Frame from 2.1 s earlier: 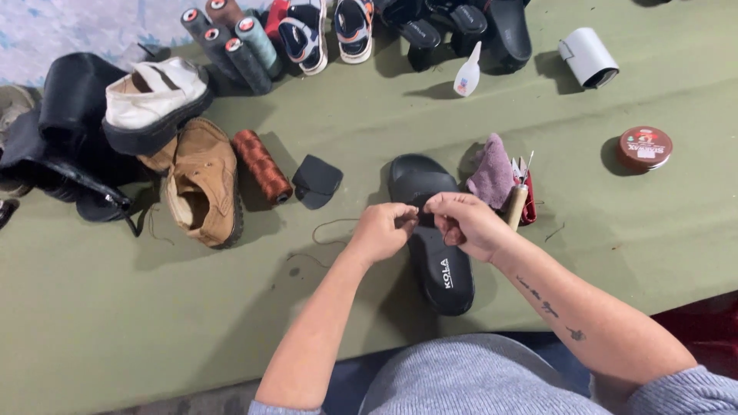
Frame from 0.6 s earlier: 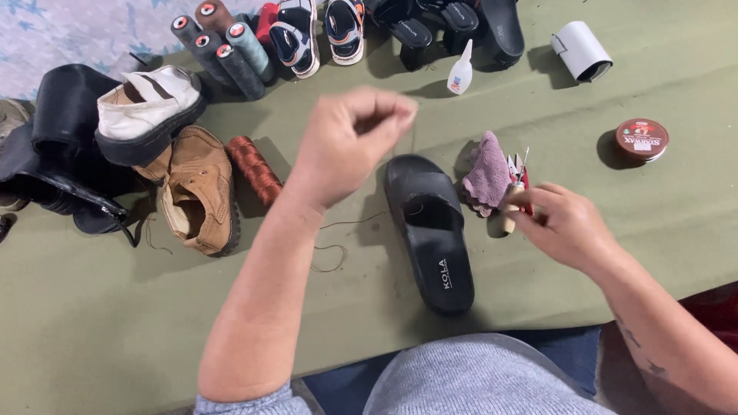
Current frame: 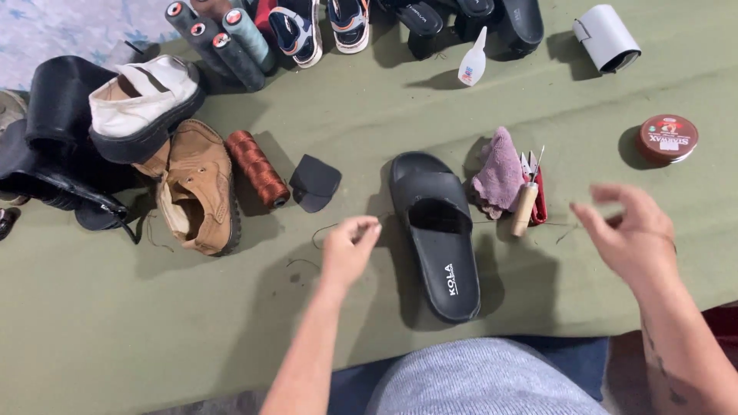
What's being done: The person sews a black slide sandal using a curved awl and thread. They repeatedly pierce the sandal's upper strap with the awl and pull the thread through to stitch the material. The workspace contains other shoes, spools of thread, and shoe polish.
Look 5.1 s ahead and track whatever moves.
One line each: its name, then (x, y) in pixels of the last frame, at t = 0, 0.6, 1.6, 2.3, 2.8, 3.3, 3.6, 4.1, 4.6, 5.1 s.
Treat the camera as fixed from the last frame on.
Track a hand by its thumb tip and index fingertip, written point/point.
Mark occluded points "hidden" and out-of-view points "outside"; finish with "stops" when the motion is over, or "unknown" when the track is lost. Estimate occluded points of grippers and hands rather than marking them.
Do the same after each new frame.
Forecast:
wooden-handled awl: (527, 199) (527, 199) (527, 199) (527, 199) (527, 199) (527, 199) (527, 199) (527, 199) (527, 199) (557, 199)
length of brown thread: (327, 228) (392, 213) (392, 222) (395, 223) (389, 210) (390, 209) (392, 208) (370, 214) (337, 227) (337, 227)
left hand: (375, 229)/(377, 223) (394, 207)/(398, 211) (394, 214)/(398, 217) (397, 217)/(400, 217) (387, 203)/(392, 203) (389, 203)/(393, 204) (386, 204)/(391, 208) (308, 218)/(311, 217) (269, 252)/(262, 250) (420, 232)/(400, 214)
right hand: (578, 206)/(593, 193) (433, 233)/(436, 204) (426, 221)/(428, 214) (424, 215)/(421, 219) (427, 200)/(427, 206) (431, 199)/(433, 205) (438, 197)/(436, 198) (536, 237)/(538, 244) (546, 200)/(566, 181) (552, 203)/(546, 181)

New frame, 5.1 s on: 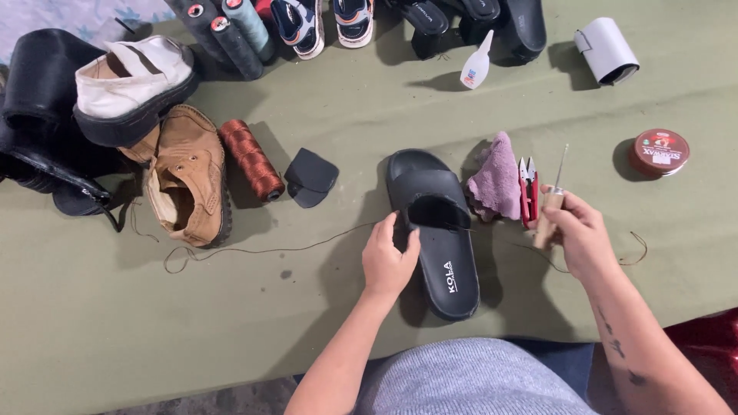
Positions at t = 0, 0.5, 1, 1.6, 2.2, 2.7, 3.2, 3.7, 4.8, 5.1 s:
black slide sandal: (434, 234) (416, 237) (416, 236) (415, 236) (418, 236) (417, 236) (416, 236) (417, 237) (424, 234) (428, 230)
wooden-handled awl: (552, 205) (456, 247) (448, 229) (438, 230) (437, 228) (435, 227) (434, 226) (433, 223) (430, 213) (442, 220)
left hand: (415, 232)/(396, 214) (394, 218)/(390, 202) (393, 219)/(393, 204) (393, 218)/(392, 203) (394, 218)/(393, 204) (395, 218)/(393, 204) (395, 218)/(393, 204) (395, 220)/(390, 210) (398, 219)/(394, 208) (404, 217)/(402, 206)
right hand: (547, 209)/(541, 187) (459, 255)/(458, 239) (454, 244)/(449, 224) (446, 247)/(440, 226) (442, 242)/(442, 228) (438, 239)/(440, 228) (438, 241)/(440, 226) (440, 238)/(439, 223) (441, 228)/(435, 211) (447, 239)/(445, 218)

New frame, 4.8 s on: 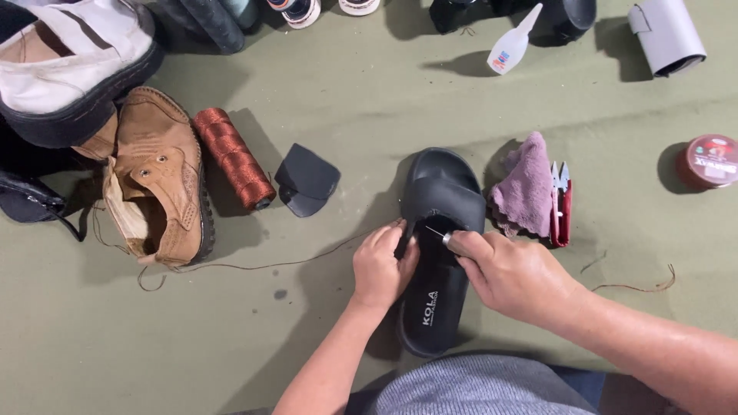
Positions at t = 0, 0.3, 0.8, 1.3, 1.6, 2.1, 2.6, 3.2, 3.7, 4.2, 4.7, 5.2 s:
black slide sandal: (439, 251) (445, 249) (441, 246) (445, 254) (450, 256) (450, 256) (450, 258) (454, 259) (458, 255) stops
wooden-handled awl: (454, 242) (467, 252) (466, 236) (460, 246) (474, 254) (474, 255) (478, 249) (484, 240) (483, 237) stops
left hand: (411, 239)/(407, 225) (419, 237)/(417, 223) (414, 230)/(409, 220) (421, 234)/(419, 220) (427, 234)/(430, 221) (426, 232)/(428, 211) (421, 235)/(428, 210) (426, 238)/(427, 212) (429, 242)/(434, 215) (428, 244)/(432, 216) (432, 242)/(435, 216) (406, 217)/(403, 206)
right hand: (465, 259)/(458, 236) (473, 272)/(471, 246) (468, 253)/(464, 230) (474, 266)/(462, 234) (481, 275)/(478, 244) (480, 278)/(476, 244) (490, 271)/(480, 238) (500, 256)/(478, 227) (498, 253)/(475, 227) (499, 251)/(475, 228) (492, 247)/(470, 224) (493, 245)/(476, 222)

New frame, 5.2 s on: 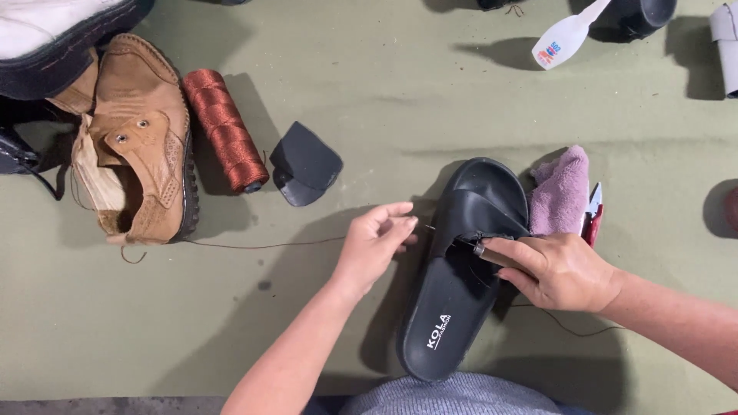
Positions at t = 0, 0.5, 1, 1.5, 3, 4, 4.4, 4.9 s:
length of brown thread: (339, 239) (417, 220) (419, 218) (419, 229) (424, 224) (424, 223) (425, 220) (424, 226)
left hand: (411, 223)/(410, 208) (424, 222)/(416, 202) (409, 236)/(426, 217) (408, 236)/(418, 230) (418, 220)/(419, 226) (416, 220)/(420, 223) (419, 217)/(423, 221) (417, 234)/(423, 231)

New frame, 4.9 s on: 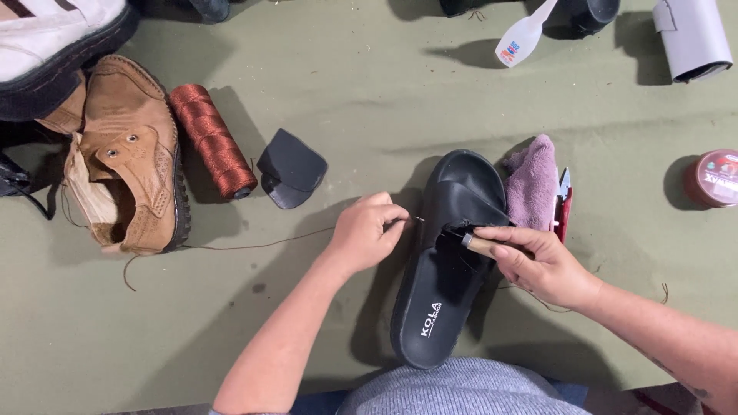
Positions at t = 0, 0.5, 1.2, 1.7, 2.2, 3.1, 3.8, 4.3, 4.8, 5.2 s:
black slide sandal: (449, 259) (456, 261) (461, 268) (458, 282) (455, 299) (452, 302) (455, 306) (434, 301) (424, 293) (422, 287)
wooden-handled awl: (479, 244) (494, 259) (483, 273) (494, 285) (478, 301) (487, 323) (493, 329) (507, 341) (529, 348) (488, 339)
length of brown thread: (407, 219) (389, 239) (343, 221) stops
left hand: (401, 227)/(406, 224) (380, 252)/(387, 249) (534, 202)/(509, 175) (499, 238)/(488, 203) (487, 240)/(482, 206) (493, 252)/(495, 205) (495, 255)/(501, 213) (458, 241)/(466, 199) (432, 222)/(444, 186) (416, 213)/(413, 185)
right hand: (491, 246)/(470, 229) (511, 253)/(488, 232) (503, 288)/(486, 255) (514, 296)/(516, 321) (488, 325)/(491, 310) (501, 334)/(474, 337) (510, 344)/(480, 343) (532, 349)/(496, 356) (550, 365)/(515, 360) (503, 367)/(496, 344)

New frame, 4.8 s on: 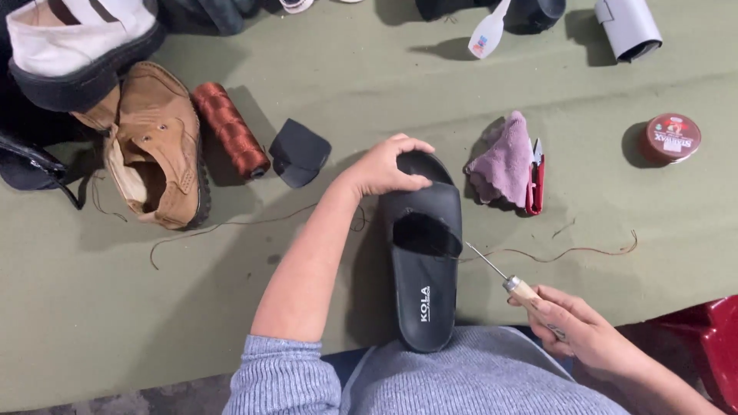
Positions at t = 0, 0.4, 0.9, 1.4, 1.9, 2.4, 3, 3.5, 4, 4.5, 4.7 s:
black slide sandal: (423, 249) (420, 246) (416, 242) (415, 242) (415, 243) (415, 243) (416, 244) (417, 243) (413, 239) (404, 228) (403, 226)
wooden-handled awl: (520, 290) (481, 279) (450, 256) (437, 262) (445, 259) (436, 248) (428, 241) (430, 239) (443, 231) (444, 223) (443, 222)
left hand: (425, 183)/(433, 155) (411, 177)/(407, 157) (394, 234)/(377, 211) (385, 239)/(374, 218) (387, 239)/(376, 220) (388, 238)/(379, 218) (389, 240)/(379, 218) (391, 239)/(379, 220) (395, 242)/(389, 222) (395, 243)/(385, 225) (393, 240)/(384, 226)
right hand: (539, 301)/(508, 305) (496, 300)/(489, 284) (457, 277)/(454, 242) (444, 278)/(437, 249) (451, 277)/(445, 247) (447, 266)/(440, 243) (445, 260)/(430, 237) (447, 256)/(433, 234) (454, 246)/(440, 224) (452, 240)/(442, 212) (450, 236)/(441, 210)

